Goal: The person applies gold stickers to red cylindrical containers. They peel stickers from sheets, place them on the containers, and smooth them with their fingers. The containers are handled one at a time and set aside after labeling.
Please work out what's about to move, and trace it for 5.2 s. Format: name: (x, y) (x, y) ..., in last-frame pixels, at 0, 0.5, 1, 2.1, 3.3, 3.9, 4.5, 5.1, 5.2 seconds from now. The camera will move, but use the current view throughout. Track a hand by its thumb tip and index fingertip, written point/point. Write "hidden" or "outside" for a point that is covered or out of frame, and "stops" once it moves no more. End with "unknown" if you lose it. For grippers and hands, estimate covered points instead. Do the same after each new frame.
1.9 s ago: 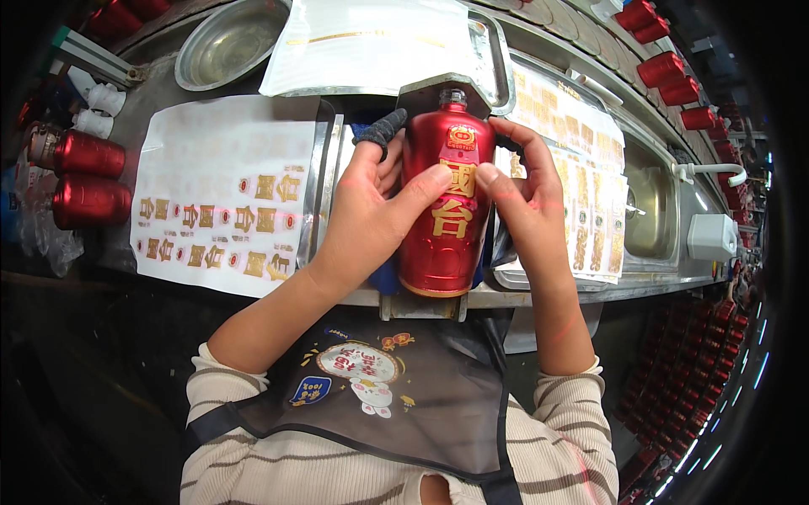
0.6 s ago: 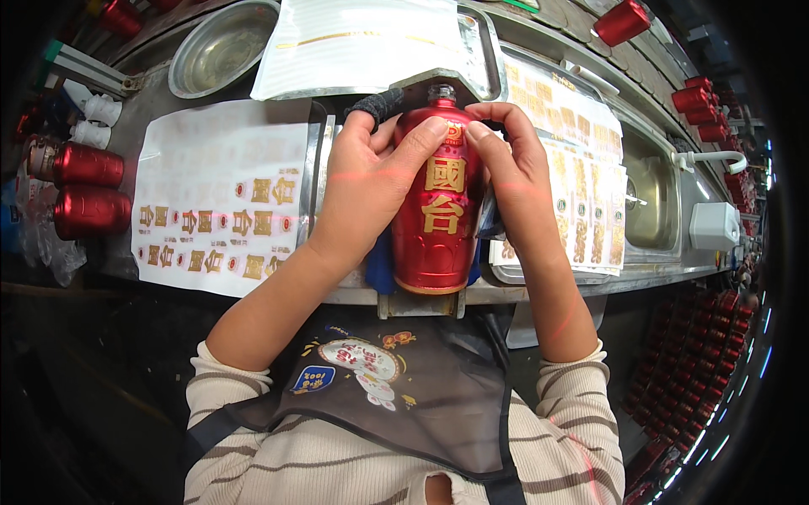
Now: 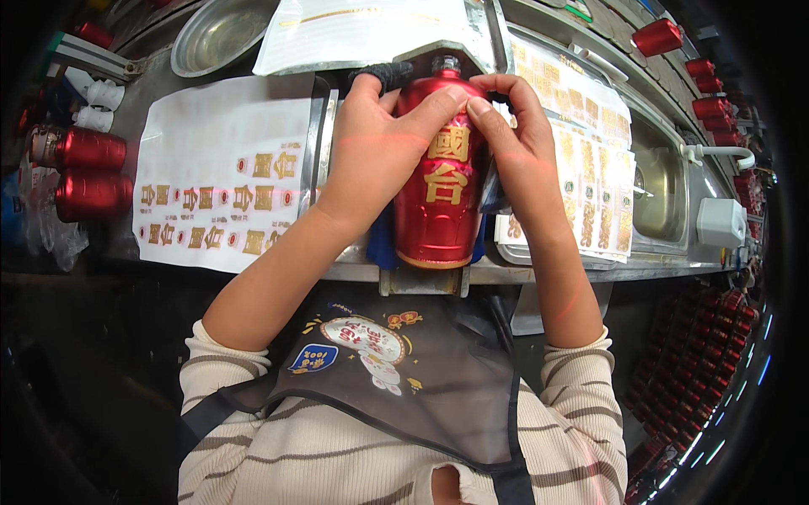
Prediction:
red bottle with gold characters: (441, 170) (438, 166) (441, 167) (439, 163) (429, 160) (417, 153) (404, 155) (438, 154) (439, 157)
dark blue squeegee card: (494, 192) (491, 253) (492, 253) (473, 238) hidden (501, 181) (485, 188) (452, 203) (446, 231)
left hand: (459, 89)/(422, 90) (429, 176)/(392, 153) (434, 181)/(396, 154) (444, 155)/(408, 118) (412, 168)/(387, 139) (404, 157)/(383, 130) (386, 165)/(372, 129) (396, 181)/(390, 130) (395, 180)/(392, 130)
right hand: (474, 99)/(471, 84) (472, 178)/(487, 139) (476, 175)/(489, 136) (456, 158)/(481, 138) (453, 174)/(472, 138) (510, 129)/(499, 129) (434, 52)/(453, 35) (460, 228)/(454, 220) (458, 238)/(452, 228)

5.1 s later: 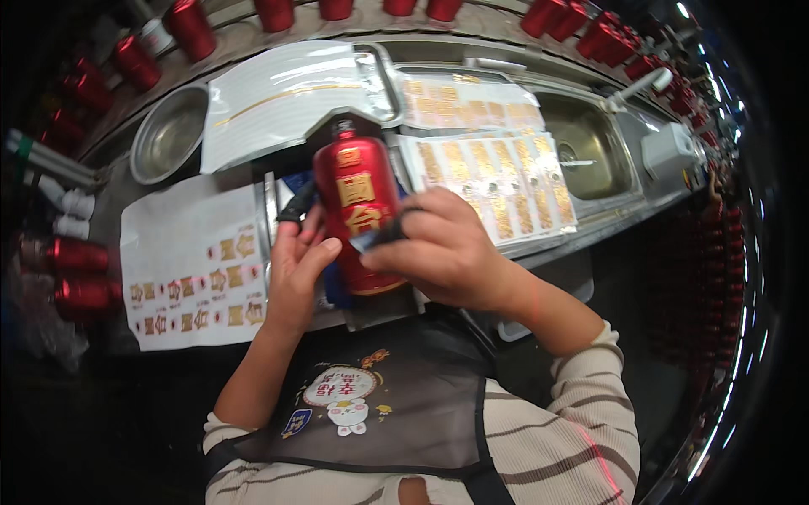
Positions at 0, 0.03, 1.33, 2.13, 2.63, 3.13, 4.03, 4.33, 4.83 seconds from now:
dark blue squeegee card: (372, 240) (374, 264) (440, 264) (408, 264) (432, 187) (383, 232) (457, 201) (575, 227) (599, 195)
gold dragon sticker with green emblem: hidden hidden hidden hidden hidden hidden (561, 181) (560, 185) (568, 160)
left hand: (331, 239)/(317, 199) (330, 239)/(319, 199) (373, 259)/(367, 230) (345, 177)/(342, 166) (384, 275)/(363, 258) (346, 199)/(338, 188) (358, 229)/(318, 186) (312, 224)/(296, 195) (283, 241)/(272, 216)
right hand: (389, 258)/(374, 252) (389, 267)/(375, 258) (409, 205)/(412, 202) (371, 213)/(401, 182) (433, 173)/(433, 150) (400, 261)/(385, 253) (461, 188)/(466, 174) (568, 184)/(573, 191) (579, 169)/(585, 171)

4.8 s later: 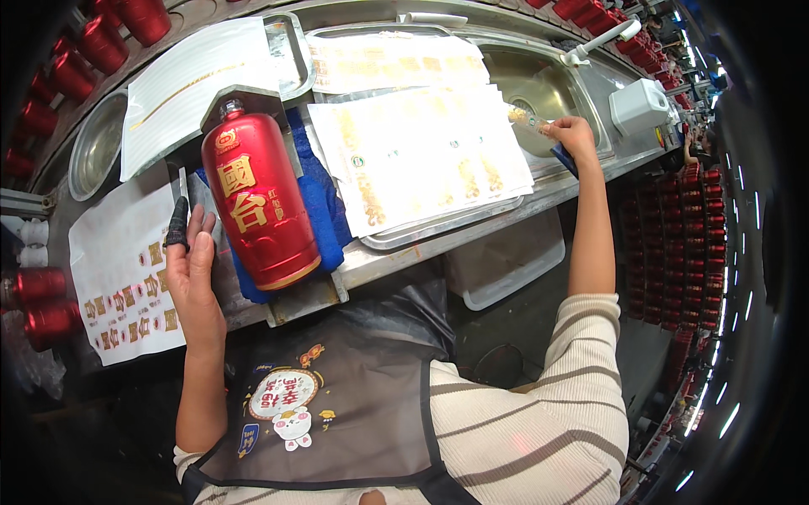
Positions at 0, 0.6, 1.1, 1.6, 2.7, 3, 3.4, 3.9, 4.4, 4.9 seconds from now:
dark blue squeegee card: (565, 158) (578, 132) (561, 192) (398, 257) (388, 257) (386, 256) (395, 250) (372, 265) (374, 261) (373, 269)
gold dragon sticker with green emblem: (528, 120) (532, 115) (348, 204) (258, 259) (263, 253) (263, 253) stops
left hand: (197, 236)/(192, 209) (161, 217)/(160, 177) (349, 188)/(358, 145) (236, 251)/(224, 240) (244, 239)/(231, 234) (244, 238)/(232, 233) (248, 239)/(222, 189) (260, 243)/(236, 189) (277, 241)/(240, 188) (278, 240)/(242, 189)
right hand: (541, 129)/(549, 132) (552, 112)/(560, 112) (425, 156)/(445, 141) (328, 218)/(341, 219) (318, 215)/(329, 216) (318, 217)/(329, 215) (339, 193)/(342, 174) (309, 221)/(325, 178) stops

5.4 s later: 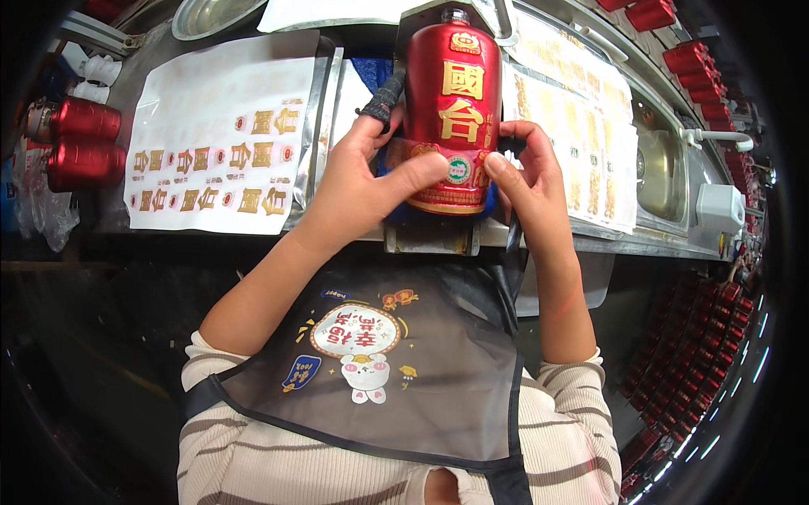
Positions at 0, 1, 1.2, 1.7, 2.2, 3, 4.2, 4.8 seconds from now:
dark blue squeegee card: (513, 234) (518, 253) (512, 253) (473, 181) (512, 206) (436, 227) (523, 193) (376, 231)
gold dragon sticker with green emblem: (458, 169) (456, 168) (459, 168) (430, 171) (458, 171) (467, 168) (471, 169) (476, 165)
left hand: (446, 161)/(420, 102) (423, 165)/(395, 97) (432, 184)/(402, 100) (428, 186)/(400, 111) (429, 185)/(406, 119) (396, 193)/(406, 106) (450, 161)/(412, 91) (371, 138)/(376, 81)
right hand: (483, 155)/(496, 129) (484, 177)/(497, 132) (477, 186)/(496, 130) (482, 179)/(504, 152) (520, 184)/(537, 167) (457, 232)/(450, 207) (508, 195)/(536, 171) (396, 244)/(374, 226)

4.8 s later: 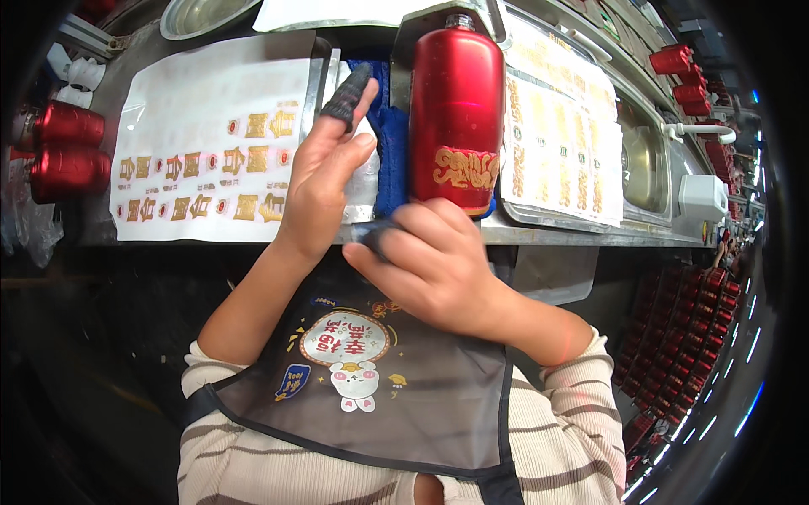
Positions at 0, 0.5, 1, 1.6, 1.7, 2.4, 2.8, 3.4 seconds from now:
red bottle with gold characters: (456, 116) (444, 109) (436, 122) (439, 124) (446, 124) (436, 124) (433, 122) (445, 123)
dark blue squeegee card: (370, 235) (505, 186) (484, 234) (492, 244) (529, 213) (516, 191) (499, 204) (451, 248)
gold dragon sticker with green emblem: (468, 168) (474, 185) (439, 169) (438, 175) (448, 175) (436, 175) (425, 171) (461, 173)
left hand: (364, 142)/(366, 85) (453, 223)/(481, 132) (436, 194)/(406, 142) (450, 231)/(410, 128) (436, 224)/(407, 113) (422, 209)/(395, 100) (424, 214)/(434, 171) (425, 203)/(430, 112)
right hand: (390, 247)/(370, 230) (491, 218)/(495, 194) (485, 161)/(478, 159) (476, 181)/(480, 164) (529, 169)/(522, 160) (509, 180)/(525, 171) (481, 203)/(504, 191) (470, 231)/(471, 212)

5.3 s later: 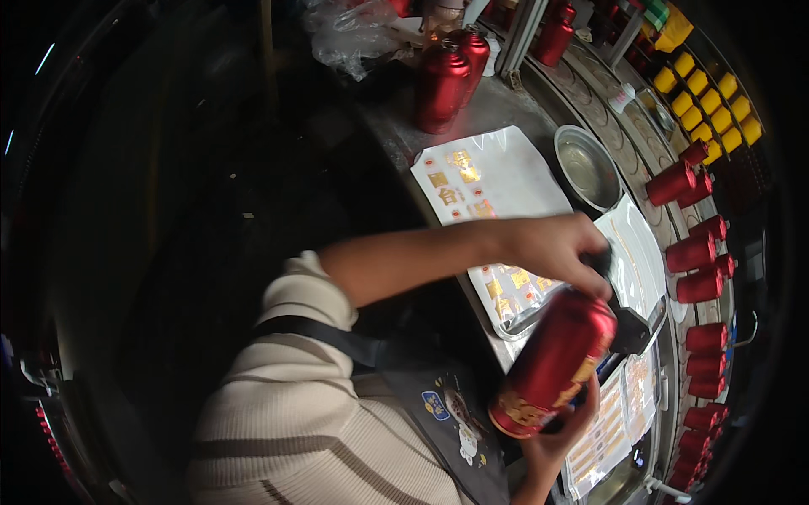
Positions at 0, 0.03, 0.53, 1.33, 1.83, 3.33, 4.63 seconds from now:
red bottle with gold characters: (554, 362) (539, 347) (240, 113) (249, 134) stops
plain red bottle: (440, 88) (440, 88) (440, 88) (426, 89) (541, 166) (553, 345) (553, 345)
dark blue squeegee card: hidden hidden hidden hidden hidden (550, 431) (526, 423)
thin gold strip sticker: (638, 252) (638, 252) (638, 252) (638, 252) (638, 252) (593, 226) (533, 361)
left hand: (592, 297)/(589, 286) (569, 276)/(563, 265) (231, 91)/(222, 93) (436, 85)/(405, 55) (538, 135)/(523, 106) (559, 176)/(548, 149) (523, 343)/(543, 312)
right hand: (510, 408)/(591, 370) (511, 395)/(584, 351) (585, 364)/(623, 326) (577, 350)/(610, 321) (543, 366)/(590, 333) (569, 399)/(593, 373) (545, 380)/(544, 387)

